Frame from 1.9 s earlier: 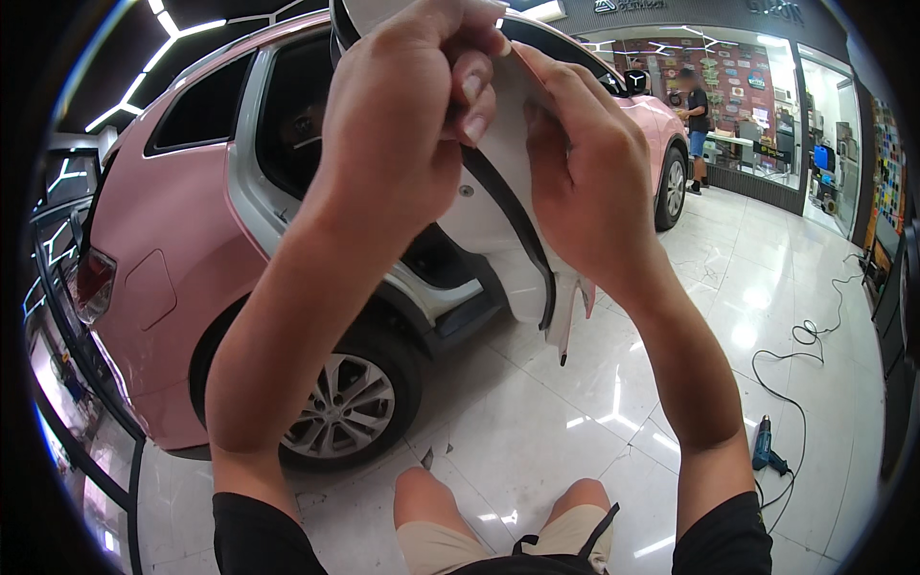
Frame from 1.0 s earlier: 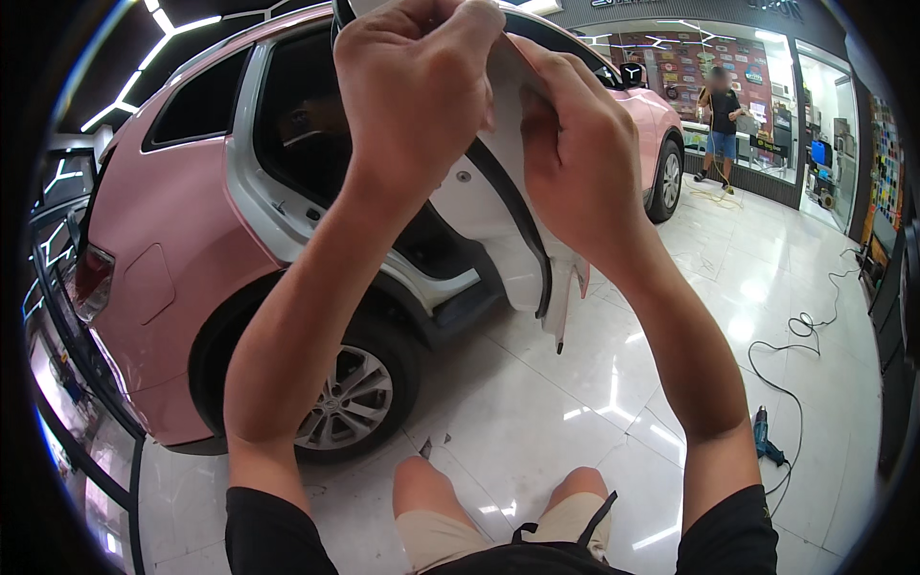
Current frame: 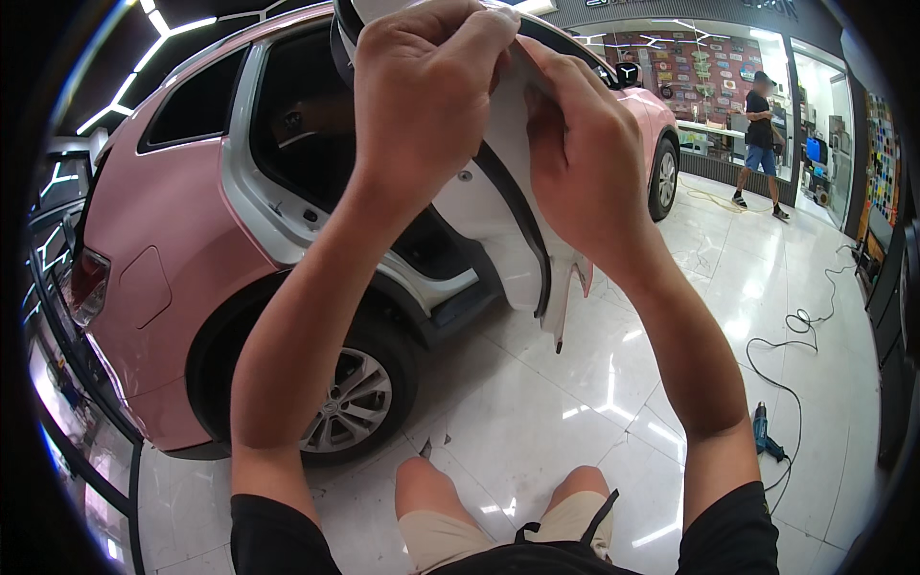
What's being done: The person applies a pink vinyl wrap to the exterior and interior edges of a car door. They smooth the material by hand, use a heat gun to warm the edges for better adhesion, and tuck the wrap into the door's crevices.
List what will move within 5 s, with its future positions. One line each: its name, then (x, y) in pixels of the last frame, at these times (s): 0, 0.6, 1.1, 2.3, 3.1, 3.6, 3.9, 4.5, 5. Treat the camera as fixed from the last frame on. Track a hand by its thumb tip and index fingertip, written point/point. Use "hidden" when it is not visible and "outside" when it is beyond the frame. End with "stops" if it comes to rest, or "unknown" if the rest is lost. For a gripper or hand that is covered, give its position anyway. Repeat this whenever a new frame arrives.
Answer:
pink-wrapped rear car door: (496, 180) (502, 174) (499, 178) (512, 184) (516, 182) (547, 79) (584, 105) (500, 126) (533, 125)
left hand: (497, 14)/(509, 59) (510, 17)/(500, 56) (507, 26)/(526, 77) (534, 33)/(538, 54) (522, 34)/(533, 71) (501, 38)/(510, 75) (467, 32)/(484, 73) (486, 40)/outside (556, 6)/(585, 7)
right hand: (541, 108)/(522, 45) (535, 110)/(522, 47) (537, 107)/(522, 44) (562, 101)/(536, 46) (557, 114)/(545, 50) (518, 132)/(530, 68) (506, 131)/(523, 69) (549, 119)/(543, 54) (620, 97)/(608, 48)

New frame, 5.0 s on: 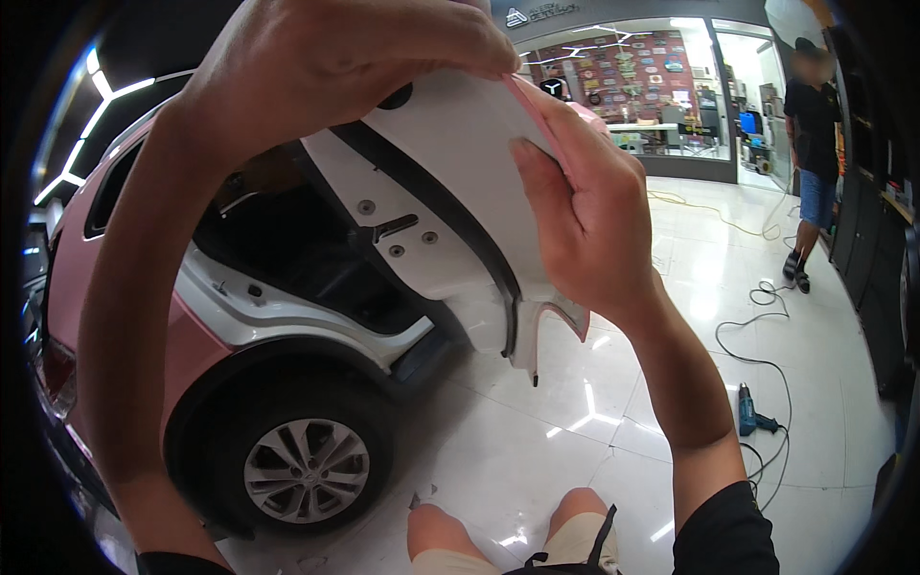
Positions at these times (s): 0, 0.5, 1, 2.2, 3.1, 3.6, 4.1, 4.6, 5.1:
pink-wrapped rear car door: (431, 201) (445, 186) (475, 214) (513, 217) (520, 255) (578, 230) (635, 204) (687, 182) (710, 179)
teal Makita heat gun: (749, 413) (749, 413) (749, 413) (749, 413) (749, 413) (751, 416) (725, 428) (841, 353) (812, 289)
left hand: (440, 51)/(470, 47) (485, 45)/(486, 34) (522, 47)/(540, 38) outside (398, 302)/(341, 314) unknown
right hand: (528, 144)/(508, 87) (541, 144)/(535, 84) (601, 356)/(618, 314) (597, 308)/(629, 243) (701, 456)/(703, 448) (753, 436)/(763, 419) (720, 459)/(724, 456) (823, 400)/(815, 386) (794, 324)/(789, 326)

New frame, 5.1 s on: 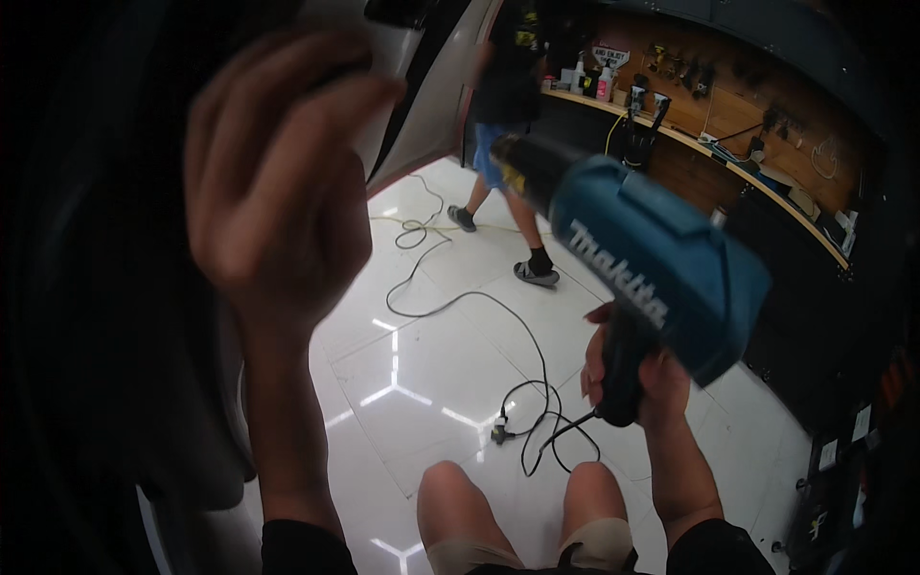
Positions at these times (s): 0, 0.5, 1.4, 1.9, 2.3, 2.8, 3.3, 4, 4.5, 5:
pink-wrapped rear car door: (367, 129) (371, 73) (369, 93) (361, 100) (364, 99) (361, 106) (351, 105) (359, 93) (367, 93) (388, 99)
teal Makita heat gun: (647, 266) (590, 304) (500, 283) (483, 291) (487, 266) (490, 264) (466, 295) (482, 248) (527, 294) (462, 390)
left hand: (336, 103)/(369, 81) (362, 112)/(394, 109) (336, 143)/(375, 96) (327, 144)/(357, 125) (333, 141)/(357, 127) (331, 139)/(354, 132) (331, 137)/(341, 134) (334, 138)/(350, 131) (337, 136)/(363, 126) (359, 110)/(374, 108)
right hand: (661, 345)/(593, 318) (569, 371)/(547, 349) (512, 348)/(502, 306) (500, 354)/(487, 312) (505, 347)/(489, 292) (512, 340)/(497, 285) (498, 365)/(477, 313) (511, 326)/(496, 261) (542, 342)/(509, 337) (478, 404)/(482, 394)

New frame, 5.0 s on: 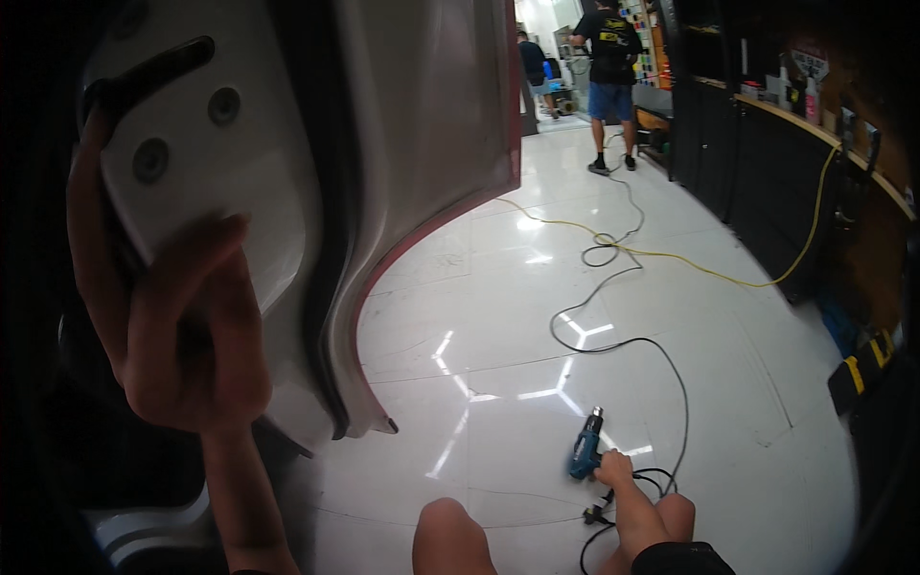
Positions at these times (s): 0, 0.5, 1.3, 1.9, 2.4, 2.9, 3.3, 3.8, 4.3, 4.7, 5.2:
pink-wrapped rear car door: (287, 158) (284, 149) (282, 147) (305, 133) (201, 286) (197, 284) (202, 281) (207, 266) (261, 139) (292, 177) (289, 201)
left hand: (201, 224)/(232, 204) (226, 213)/(252, 189) (327, 193)/(315, 192) (317, 187)/(301, 185) (332, 201)/(312, 197) (319, 210)/(294, 198) (318, 211)/(289, 194) (305, 223)/(277, 198) (244, 219)/(237, 183) (234, 269)/(176, 209) (489, 200)/(470, 187)
right hand: (596, 470)/(606, 459) (596, 220)/(600, 183) (534, 161)/(571, 169) (574, 175)/(579, 174) (568, 183)/(576, 178) (562, 158)/(583, 161) (570, 173)/(579, 165) (542, 161)/(581, 165) (599, 63)/(593, 85) (433, 8)/(429, 77) (421, 21)/(412, 87)

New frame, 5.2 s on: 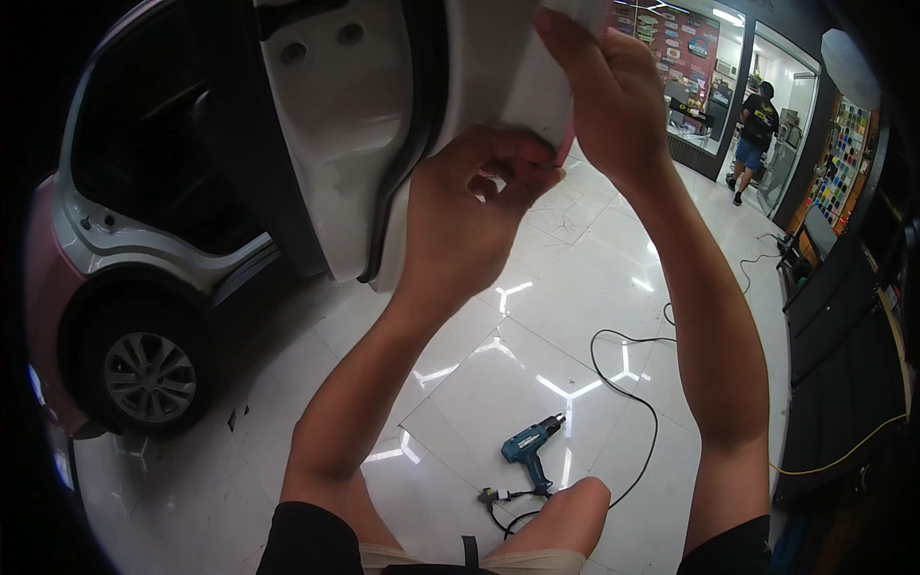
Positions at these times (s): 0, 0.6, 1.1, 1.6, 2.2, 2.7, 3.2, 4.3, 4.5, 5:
pink-wrapped rear car door: (395, 101) (360, 98) (366, 93) (399, 108) (402, 107) (385, 98) (394, 98) (385, 94) stops
left hand: (544, 177)/(538, 159) (512, 182)/(514, 165) (524, 167)/(523, 160) (556, 180)/(559, 167) (569, 187)/(555, 160) (547, 171)/(545, 165) (555, 167)/(541, 158) (561, 155)/(545, 156) (555, 157)/(549, 168) (553, 176)/(533, 160)
right hand: (545, 14)/(532, 62) (512, 18)/(522, 79) (525, 6)/(516, 38) (554, 13)/(531, 45) (562, 12)/(535, 36) (550, 13)/(526, 46) (544, 19)/(534, 58) (535, 22)/(543, 78) (534, 23)/(544, 80) (537, 27)/(552, 82)

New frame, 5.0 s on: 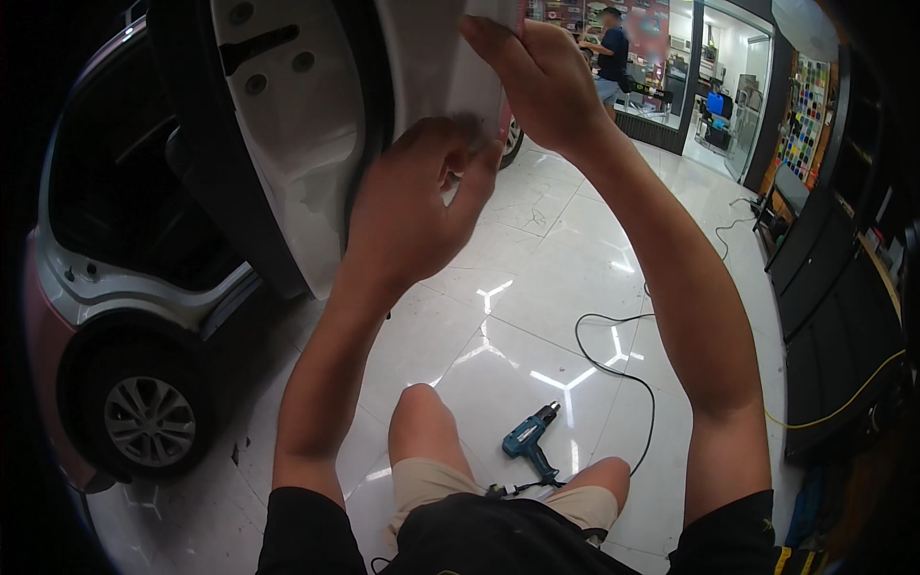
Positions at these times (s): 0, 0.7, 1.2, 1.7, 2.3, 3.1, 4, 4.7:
left hand: (499, 164)/(479, 153) (535, 156)/(525, 152) (516, 148)/(465, 145) (506, 134)/(507, 145) (513, 134)/(481, 135) (521, 131)/(518, 126) (509, 114)/(494, 121) (504, 111)/(493, 119)
right hand: (465, 30)/(489, 79) (463, 28)/(478, 70) (455, 29)/(467, 71) (446, 33)/(462, 55) (462, 18)/(480, 65) (459, 36)/(465, 68) stops

